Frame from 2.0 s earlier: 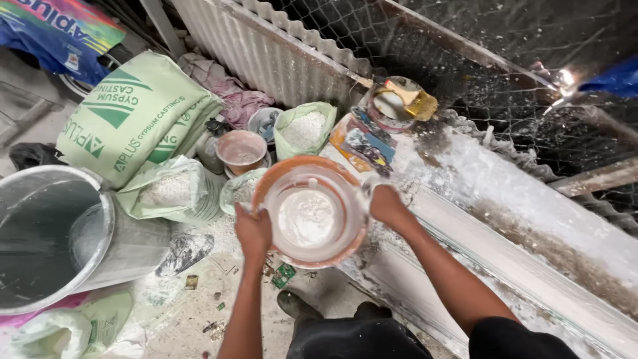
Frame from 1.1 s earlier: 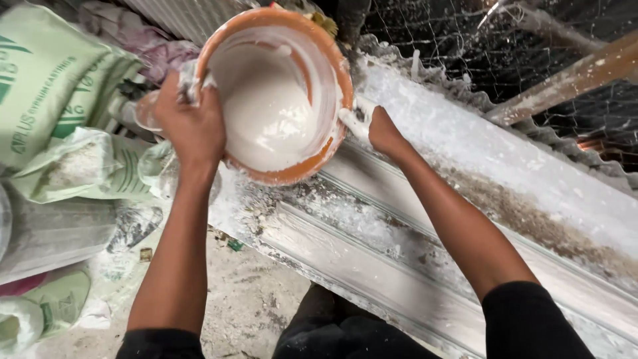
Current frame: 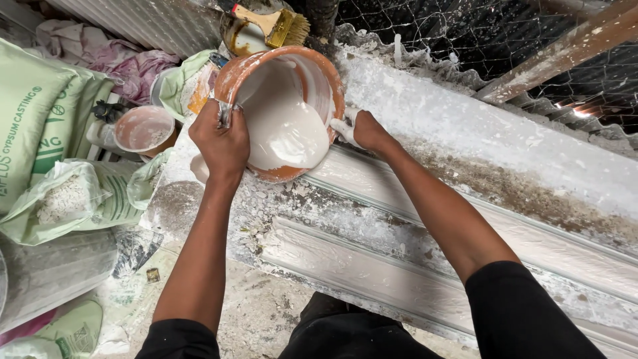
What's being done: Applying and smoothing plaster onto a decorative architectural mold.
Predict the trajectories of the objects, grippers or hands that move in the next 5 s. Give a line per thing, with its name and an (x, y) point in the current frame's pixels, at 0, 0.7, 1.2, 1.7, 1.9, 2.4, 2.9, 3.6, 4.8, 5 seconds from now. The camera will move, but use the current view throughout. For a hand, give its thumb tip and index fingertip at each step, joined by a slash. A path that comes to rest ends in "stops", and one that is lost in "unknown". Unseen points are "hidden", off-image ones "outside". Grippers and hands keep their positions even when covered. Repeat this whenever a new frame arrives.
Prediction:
orange plastic bucket: (279, 113) (326, 120) (481, 173) outside outside outside outside outside outside outside
left hand: (236, 108)/(232, 111) (297, 116)/(287, 126) (490, 183)/(485, 195) outside outside outside outside outside outside outside
right hand: (330, 124)/(334, 125) (368, 134)/(367, 140) (491, 175)/(485, 180) outside outside outside outside outside outside outside

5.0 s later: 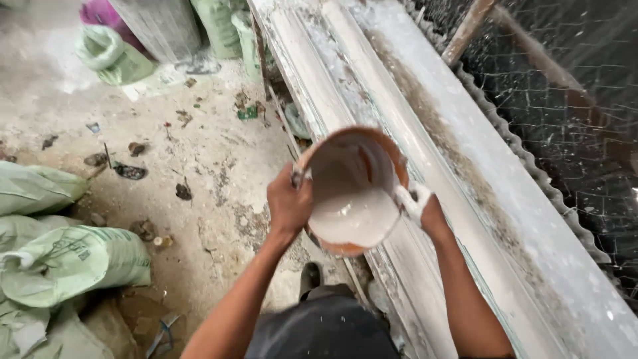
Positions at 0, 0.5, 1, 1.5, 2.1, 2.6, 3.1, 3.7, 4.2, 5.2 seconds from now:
orange plastic bucket: (351, 189) (305, 49) outside outside outside outside (326, 18) (404, 166) (482, 330) outside
left hand: (306, 183)/(304, 186) (267, 14)/(260, 16) outside outside outside outside (300, 5)/outside (388, 177)/(385, 175) outside outside
right hand: (398, 190)/(400, 201) (342, 77)/(344, 87) (318, 14)/(320, 23) outside outside (320, 1)/(320, 8) (338, 65)/(342, 67) (421, 215)/(419, 207) outside/(478, 350) outside

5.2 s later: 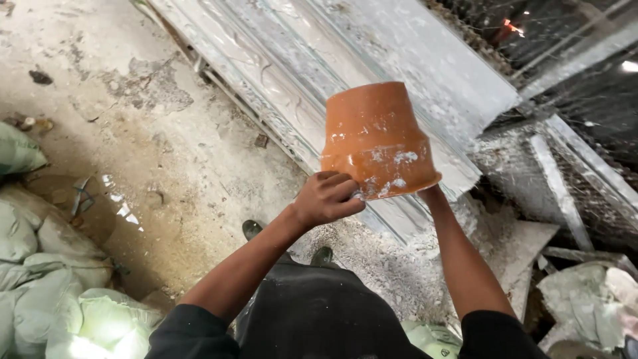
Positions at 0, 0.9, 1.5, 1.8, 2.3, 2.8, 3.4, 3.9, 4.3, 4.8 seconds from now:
orange plastic bucket: (379, 142) (418, 158) (414, 180) (405, 185) (463, 177) (429, 186) (269, 110) (150, 68) outside outside
left hand: (360, 203)/(355, 204) (394, 182)/(379, 189) (370, 159)/(364, 162) (370, 155)/(364, 155) (444, 220)/(446, 220) (387, 185)/(379, 185) (227, 134)/(227, 148) (112, 110)/(104, 114) (11, 37)/(10, 48) outside
right hand: (419, 177)/(408, 164) (460, 194)/(438, 189) (437, 167)/(423, 155) (420, 170)/(412, 160) (391, 173)/(390, 162) (394, 177)/(403, 164) (418, 159)/(406, 160) (341, 93)/(337, 103) (279, 35)/(278, 46) outside

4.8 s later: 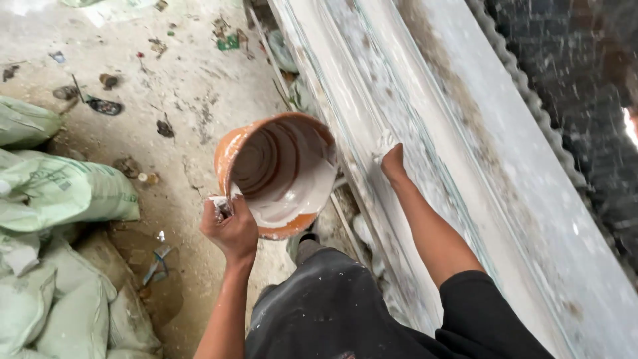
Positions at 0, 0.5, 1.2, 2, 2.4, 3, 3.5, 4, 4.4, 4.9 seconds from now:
orange plastic bucket: (276, 175) (267, 80) outside outside outside outside outside outside outside outside
left hand: (233, 198)/(232, 207) (231, 97)/(232, 102) outside outside outside outside outside outside outside outside
right hand: (382, 139)/(380, 143) (367, 71)/(363, 77) (357, 6)/outside outside (380, 21)/(366, 23) (405, 83)/(396, 75) (329, 39)/(337, 31) (351, 24)/(361, 8) (359, 40)/(363, 25) (350, 54)/(356, 49)

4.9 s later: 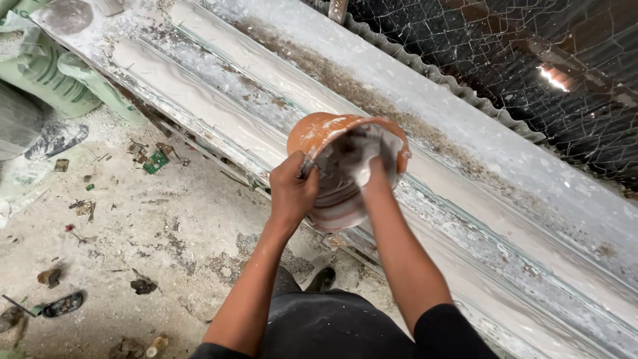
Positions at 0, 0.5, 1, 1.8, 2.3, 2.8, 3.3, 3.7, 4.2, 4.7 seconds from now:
orange plastic bucket: (348, 170) (358, 172) (434, 184) (225, 130) (88, 111) (45, 18) (54, 17) outside outside outside
left hand: (312, 167)/(304, 171) (336, 177)/(328, 174) (439, 242)/(440, 250) (194, 170)/(194, 173) (78, 169)/(79, 175) (55, 74)/(51, 74) (48, 37)/(45, 41) (67, 18)/(55, 15) (90, 22)/(78, 19) (86, 25)/(75, 15)
right hand: (318, 186)/(318, 175) (340, 168)/(338, 153) (385, 168)/(371, 157) (386, 177)/(381, 180) (266, 104)/(271, 122) (181, 63)/(178, 46) (129, 97)/(144, 93) (152, 62)/(161, 30) (180, 74)/(179, 52) (186, 75)/(189, 63)

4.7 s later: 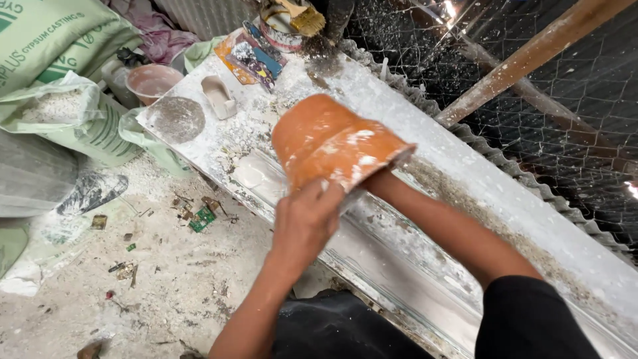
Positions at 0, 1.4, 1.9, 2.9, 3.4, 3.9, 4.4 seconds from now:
orange plastic bucket: (339, 152) (152, 107) (145, 79) stops
blue profile scraper: (265, 59) (265, 59) (265, 59) (255, 26) (270, 106) (197, 250) (215, 198)
left hand: (331, 199)/(331, 197) (139, 148)/(120, 155) (223, 126)/(214, 127) (276, 58)/(283, 56) (258, 114)/(255, 101) (207, 258)/(200, 252) (217, 211)/(216, 203)
right hand: (328, 182)/(325, 164) (378, 199)/(373, 203) (390, 210)/(384, 214) (354, 211)/(352, 211) (335, 197)/(331, 197) (328, 224)/(326, 202) (249, 157)/(247, 143)

